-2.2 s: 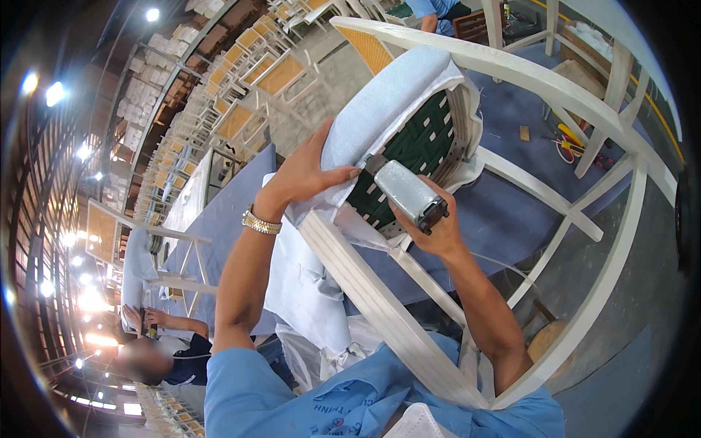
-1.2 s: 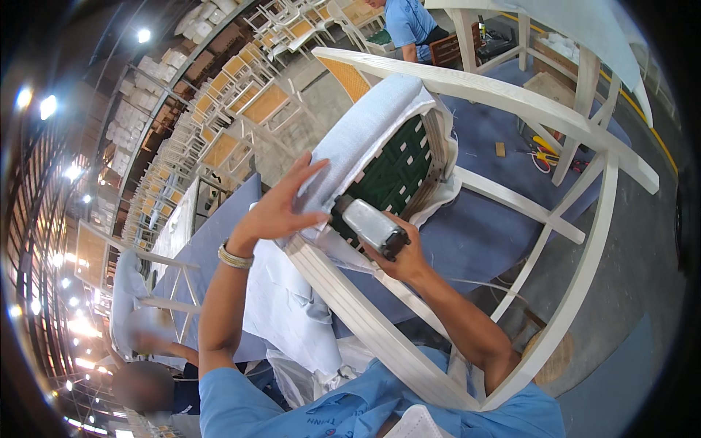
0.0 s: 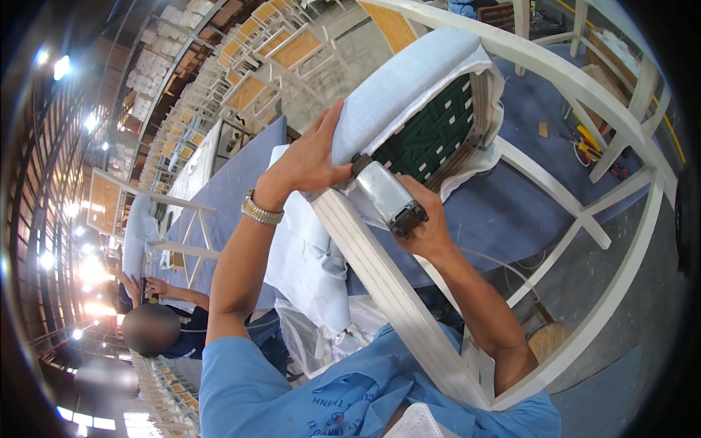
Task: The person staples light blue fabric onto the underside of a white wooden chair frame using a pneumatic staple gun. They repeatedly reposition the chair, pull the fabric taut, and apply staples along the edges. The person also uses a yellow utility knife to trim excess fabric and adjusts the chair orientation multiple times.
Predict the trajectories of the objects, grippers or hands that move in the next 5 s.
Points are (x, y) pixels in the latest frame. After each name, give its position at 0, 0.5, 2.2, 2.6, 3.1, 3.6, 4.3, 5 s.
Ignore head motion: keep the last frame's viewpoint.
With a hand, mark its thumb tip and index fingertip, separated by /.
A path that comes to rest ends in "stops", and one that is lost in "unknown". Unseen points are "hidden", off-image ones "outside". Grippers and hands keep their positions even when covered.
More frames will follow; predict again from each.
silver pneumatic staple gun: (388, 196) (380, 202) (387, 204) (388, 198) (384, 208) (397, 203) (485, 257) (480, 262)
left hand: (349, 167)/(339, 100) (344, 170)/(341, 101) (343, 180)/(333, 115) (344, 175)/(333, 111) (355, 119)/(342, 107) (341, 124)/(334, 104) (415, 38)/(429, 26) (456, 12)/(455, 36)
right hand: (386, 215)/(382, 181) (379, 220)/(378, 184) (376, 220)/(378, 199) (376, 215)/(380, 190) (379, 231)/(379, 194) (389, 225)/(392, 198) (493, 273)/(488, 244) (488, 279)/(487, 253)

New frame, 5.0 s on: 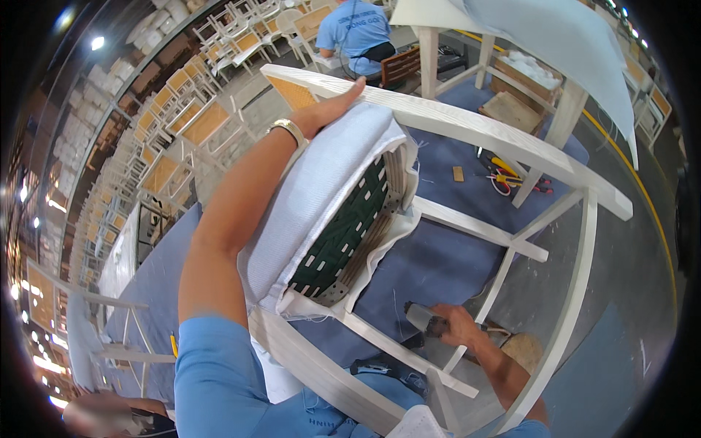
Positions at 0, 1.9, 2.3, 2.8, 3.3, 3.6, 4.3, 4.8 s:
white wooden chair with light blue upholstered seat: (334, 219) (420, 339) (416, 259) (367, 224) (353, 222) (383, 229) (317, 243) (180, 207)
silver pneumatic staple gun: (425, 320) (587, 339) (564, 252) (510, 199) (491, 197) (478, 197) stops
left hand: (364, 82)/(362, 105) (402, 385)/(399, 363) (379, 389)/(368, 357) (377, 402)/(308, 384) (335, 394)/(269, 383) (306, 355)/(264, 351) (217, 318)/(186, 294) (215, 418)/outside
right hand: (438, 333)/(429, 311) (576, 345)/(579, 341) (557, 259)/(560, 253) (510, 213)/(509, 204) (485, 198)/(474, 195) (515, 139)/(490, 148) (494, 131)/(473, 110) (429, 77)/(417, 32)

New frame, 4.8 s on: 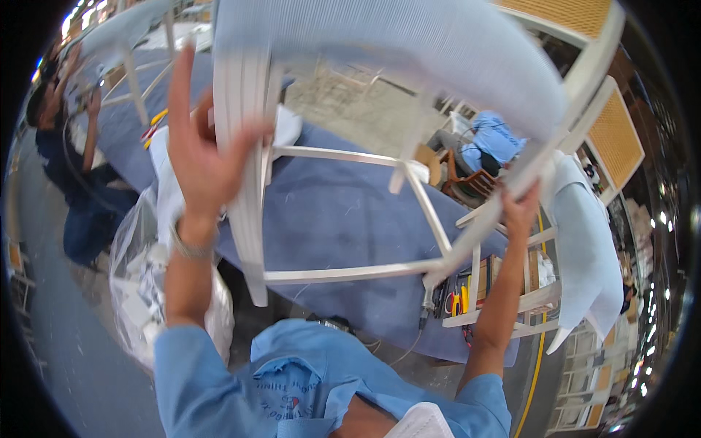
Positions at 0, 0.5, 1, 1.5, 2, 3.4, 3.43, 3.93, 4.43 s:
white wooden chair with light blue upholstered seat: (383, 66) (399, 110) (421, 133) (434, 122) (423, 125) (370, 127) (383, 128) (398, 117) (403, 97)
left hand: (265, 116)/(190, 47) (410, 233)/(396, 208) (488, 278)/(483, 232) (259, 113)/(277, 102) (265, 138)/(297, 139) (228, 55)/(239, 31) (234, 54)/(245, 31) (380, 149)/(343, 71) (286, 34)/(307, 25)
right hand: (502, 187)/(524, 166) (489, 164)/(498, 155) (533, 208)/(531, 186) (527, 268)/(524, 256) (529, 257)/(534, 241) (480, 234)/(464, 222) (505, 208)/(495, 196) (517, 89)/(516, 83) (542, 120)/(550, 118)

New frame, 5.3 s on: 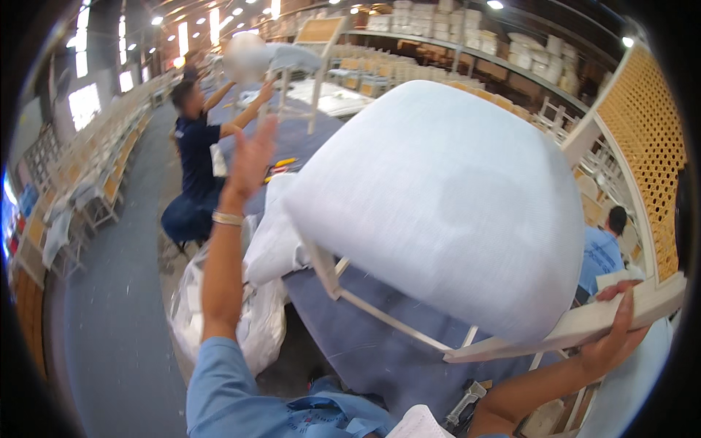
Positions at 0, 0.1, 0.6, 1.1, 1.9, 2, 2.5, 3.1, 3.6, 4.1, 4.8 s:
white wooden chair with light blue upholstered seat: (444, 214) (443, 210) (418, 218) (441, 223) (457, 197) (451, 182) (431, 187) (459, 198) (394, 197) (485, 235) (460, 216)
yellow-handled staple remover: hidden hidden hidden hidden (481, 427) (481, 427) (481, 427) (481, 427) (481, 427) (481, 427) (514, 387)
left hand: (241, 129)/(279, 121) (246, 96)/(279, 81) (337, 59)/(340, 49) (339, 99)/(383, 99) (336, 188)/(368, 206) (347, 200)/(362, 201) (354, 193)/(366, 219) (339, 192)/(328, 172) (295, 223)/(301, 220) (417, 299)/(456, 275) (475, 290)/(506, 296)
right hand: (631, 295)/(636, 280) (627, 326)/(637, 305) (622, 361)/(633, 342) (617, 296)/(630, 272) (559, 210)/(576, 188) (524, 191)/(538, 173) (395, 156)/(407, 131) (526, 312)/(522, 306) (422, 423)/(422, 419) (465, 408)/(473, 406) (500, 389)/(517, 377)

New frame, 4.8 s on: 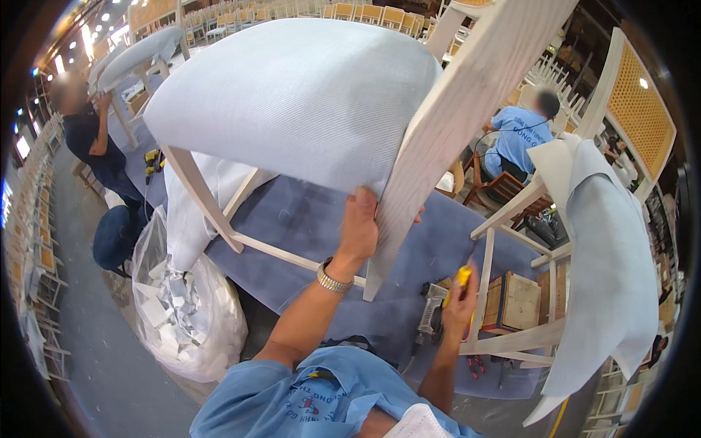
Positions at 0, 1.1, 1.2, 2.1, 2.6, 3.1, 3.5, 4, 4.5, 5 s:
white wooden chair with light blue upholstered seat: (301, 115) (308, 113) (304, 113) (284, 108) (275, 100) (274, 104) (278, 98) (292, 95) (271, 104) (263, 151)
yellow-handled staple remover: (461, 279) (414, 261) (417, 259) (398, 248) (404, 247) (413, 240) (412, 245) (408, 309) (440, 308) (440, 308)
left hand: (345, 189)/(401, 184) (376, 183)/(401, 186) (375, 182)/(400, 185) (339, 179)/(394, 185) (333, 177)/(388, 178) (334, 165)/(382, 162) (305, 186)/(347, 165) (271, 307)/(273, 306) (360, 253)/(346, 219) (268, 313)/(297, 275)
right hand: (449, 284)/(463, 266) (425, 280)/(435, 249) (423, 281)/(435, 250) (390, 264)/(399, 246) (399, 271)/(396, 255) (418, 243)/(403, 247) (405, 260)/(396, 243) (402, 319)/(402, 309) (411, 288)/(423, 277) (435, 193)/(428, 186)

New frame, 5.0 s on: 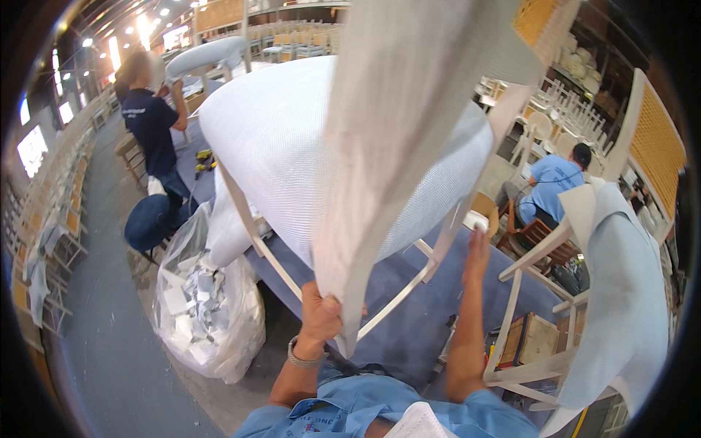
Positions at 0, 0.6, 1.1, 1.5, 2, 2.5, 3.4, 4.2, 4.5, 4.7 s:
white wooden chair with light blue upholstered seat: (340, 170) (333, 148) (430, 104) (449, 117) (444, 105) (441, 101) (397, 102) (435, 110) (444, 104) (440, 94)
left hand: (331, 300)/(357, 278) (130, 207)/(203, 193) (235, 87)/(275, 94) (237, 87)/(276, 97) (253, 76)/(290, 91) (285, 57)/(317, 75) (279, 60)/(310, 75) (287, 55)/(319, 72) (290, 58)/(321, 75) (282, 60)/(317, 75)
right hand: (481, 235)/(475, 228) (483, 257)/(469, 239) (506, 253)/(517, 243) outside (351, 52)/(357, 17) (512, 137)/(561, 120) (346, 313)/(346, 252) (332, 352)/(337, 288) (598, 240)/(630, 196) (512, 206)/(522, 195)

